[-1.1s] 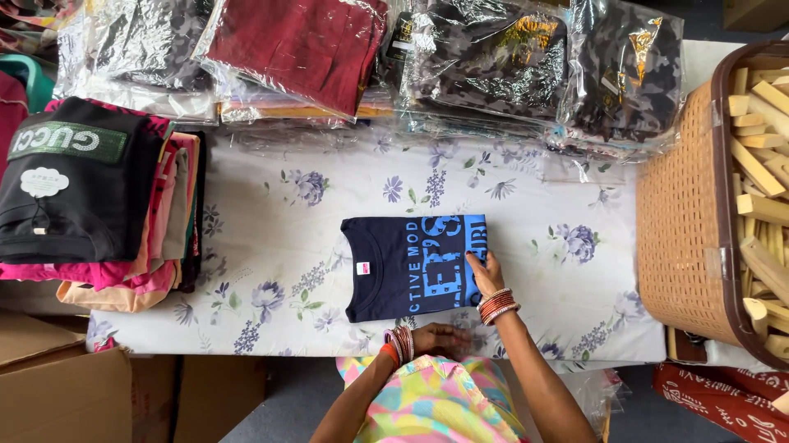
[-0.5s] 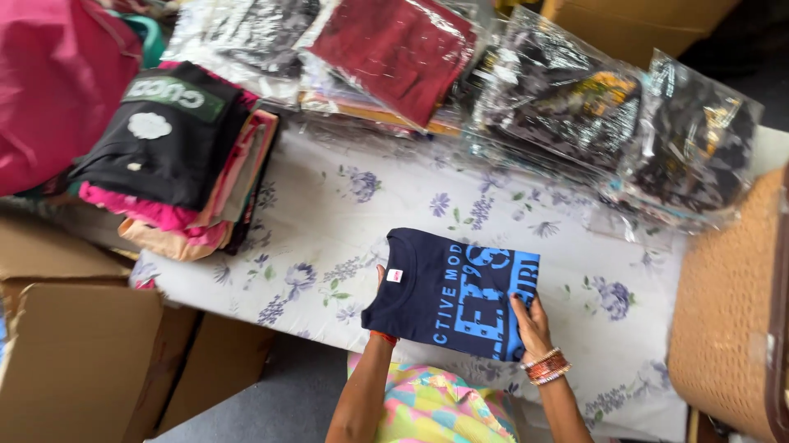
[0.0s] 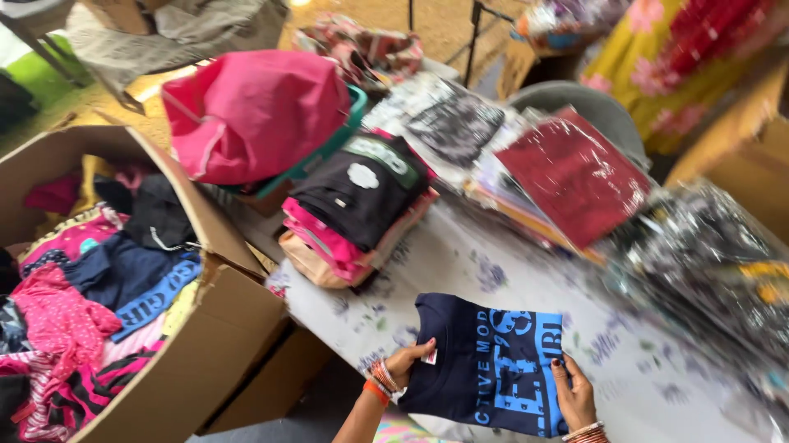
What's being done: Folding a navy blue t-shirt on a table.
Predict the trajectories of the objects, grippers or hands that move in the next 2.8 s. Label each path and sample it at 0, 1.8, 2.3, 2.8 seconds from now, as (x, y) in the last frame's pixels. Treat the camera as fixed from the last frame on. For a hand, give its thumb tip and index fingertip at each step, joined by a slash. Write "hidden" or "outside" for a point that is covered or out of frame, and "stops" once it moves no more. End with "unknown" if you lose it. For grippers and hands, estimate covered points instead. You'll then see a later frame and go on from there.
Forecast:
navy t-shirt with blue lettering: (483, 364) (347, 162) stops
navy t-shirt with blue print and plain back: (133, 281) (133, 281) (150, 251) (168, 251)
left hand: (432, 340)/(437, 350) (172, 259)/(165, 252) (162, 292)/(161, 289) (212, 300)/(224, 296)

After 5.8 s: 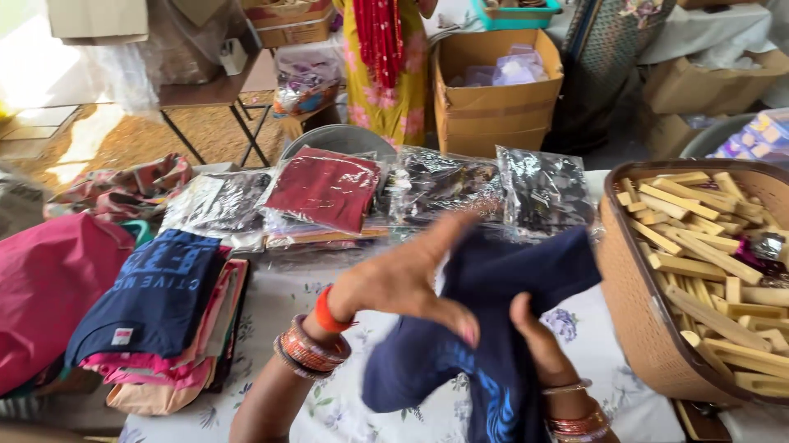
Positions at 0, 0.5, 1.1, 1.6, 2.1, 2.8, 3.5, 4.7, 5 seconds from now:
navy t-shirt with blue print and plain back: (481, 326) (434, 311) (396, 257) (433, 298) (440, 332) (442, 338) (429, 339) (427, 308) (430, 313)
left hand: (479, 345)/(486, 210) (431, 233)/(429, 223) (300, 194)/(303, 183) (313, 358)/(320, 338) (325, 401)/(331, 393) outside/(350, 438) (346, 277)/(324, 271) (334, 244)/(336, 234) (332, 246)/(338, 238)
right hand: (525, 295)/(487, 286) (488, 390)/(488, 380) (520, 244)/(511, 228) (561, 334)/(542, 304) (572, 391)/(565, 379) (566, 414)/(564, 409) (529, 312)/(524, 300) (534, 252)/(535, 246) (522, 258)/(526, 252)

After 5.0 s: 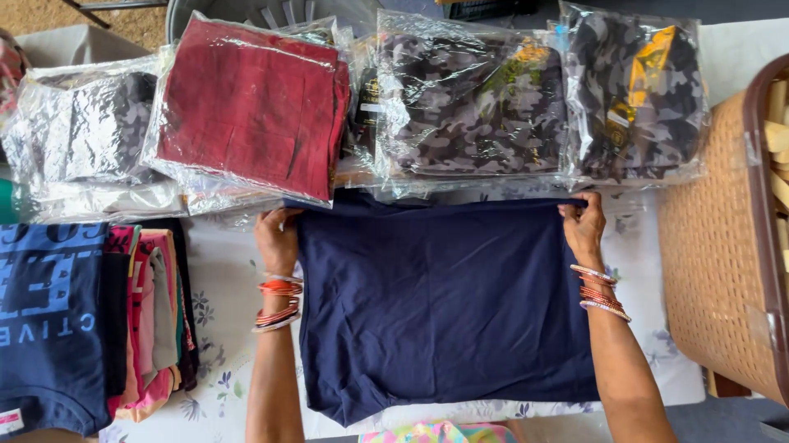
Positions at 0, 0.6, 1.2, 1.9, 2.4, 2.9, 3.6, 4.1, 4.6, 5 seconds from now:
navy t-shirt with blue print and plain back: (441, 302) (461, 302) (455, 300) (429, 304) (425, 303) (427, 304) (437, 300) (438, 308) stops
left hand: (293, 221)/(300, 208) (294, 262)/(272, 247) (315, 380)/(310, 389) (293, 388)/(290, 383) (299, 386)/(296, 380) (330, 401)/(305, 385) (353, 410)/(350, 396) (343, 417)/(342, 402) (325, 423)/(344, 404) (337, 436)/(345, 396)
right hand: (570, 203)/(577, 195) (520, 243)/(533, 224) (429, 301)/(424, 289) (301, 241)/(289, 238) (279, 247)/(264, 240) (389, 354)/(382, 332) (574, 397)/(586, 388) (606, 400)/(607, 395) (608, 409)/(603, 398) (611, 420)/(603, 405)

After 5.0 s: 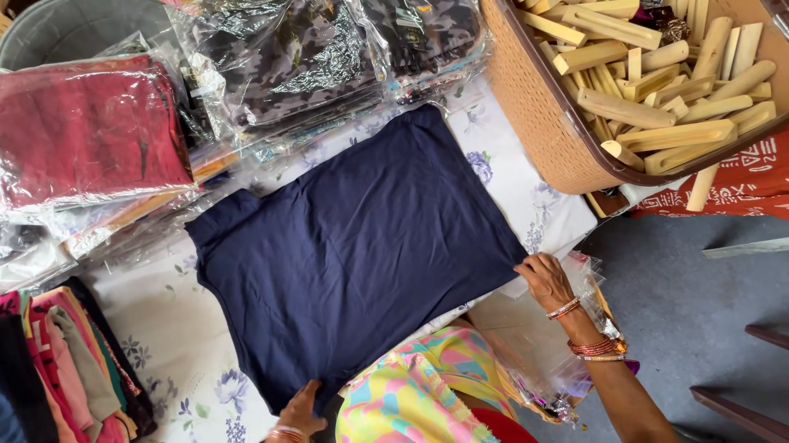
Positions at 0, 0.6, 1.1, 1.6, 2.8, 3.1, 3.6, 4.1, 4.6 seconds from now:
left hand: (321, 414)/(315, 375) (340, 308)/(319, 286) (341, 275)/(318, 253) (250, 274)/(230, 260) (304, 227)/(280, 218) (313, 206)/(304, 181) (288, 203)/(289, 186) (247, 259)/(225, 252) (226, 264)/(200, 256)
right hand: (529, 274)/(517, 265) (434, 268)/(432, 235) (428, 236)/(439, 203) (463, 175)/(475, 145) (376, 191)/(378, 162) (351, 189)/(346, 162) (361, 156)/(370, 125) (350, 209)/(348, 178) (416, 148)/(430, 121)

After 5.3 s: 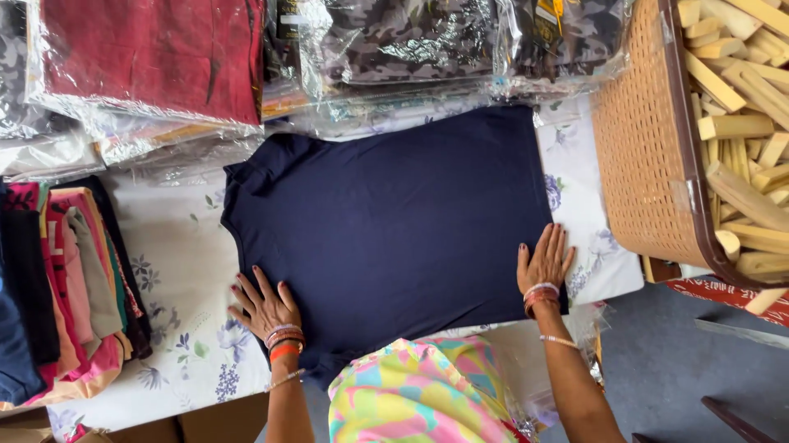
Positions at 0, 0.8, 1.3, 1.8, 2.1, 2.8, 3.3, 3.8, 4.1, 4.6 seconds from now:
left hand: (281, 282)/(253, 267) (298, 308)/(276, 289) (325, 314)/(305, 291) (418, 321)/(425, 294) (427, 316)/(432, 289) (442, 316)/(454, 290) (446, 341)/(467, 325) (448, 344)/(468, 325) (429, 286)/(431, 258) (313, 268)/(286, 250)
right hand: (518, 246)/(545, 223) (495, 292)/(517, 264) (546, 303)/(570, 291) (561, 305)/(569, 301) (513, 316)/(514, 310) (483, 325)/(481, 328) (460, 304)/(458, 289) (543, 279)/(576, 261) (441, 296)/(454, 260) (525, 235)/(554, 211)

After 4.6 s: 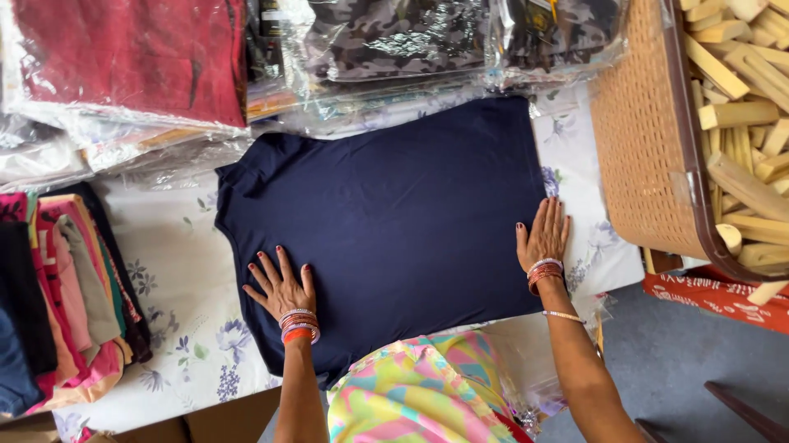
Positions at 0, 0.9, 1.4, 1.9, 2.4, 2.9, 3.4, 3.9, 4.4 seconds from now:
left hand: (305, 265)/(277, 248) (280, 250)/(250, 235) (315, 218)/(295, 197) (252, 205)/(221, 191) (369, 188)/(368, 158) (348, 171)/(335, 144) (255, 306)/(231, 293) (249, 322)/(215, 322) (242, 339)/(227, 338)
right hand: (520, 224)/(548, 199) (501, 190)/(524, 162) (399, 211)/(398, 175) (483, 141)/(510, 117) (438, 166)/(447, 132) (485, 138)/(513, 113) (463, 250)/(481, 219) (491, 254)/(522, 231) (527, 268)/(562, 250)

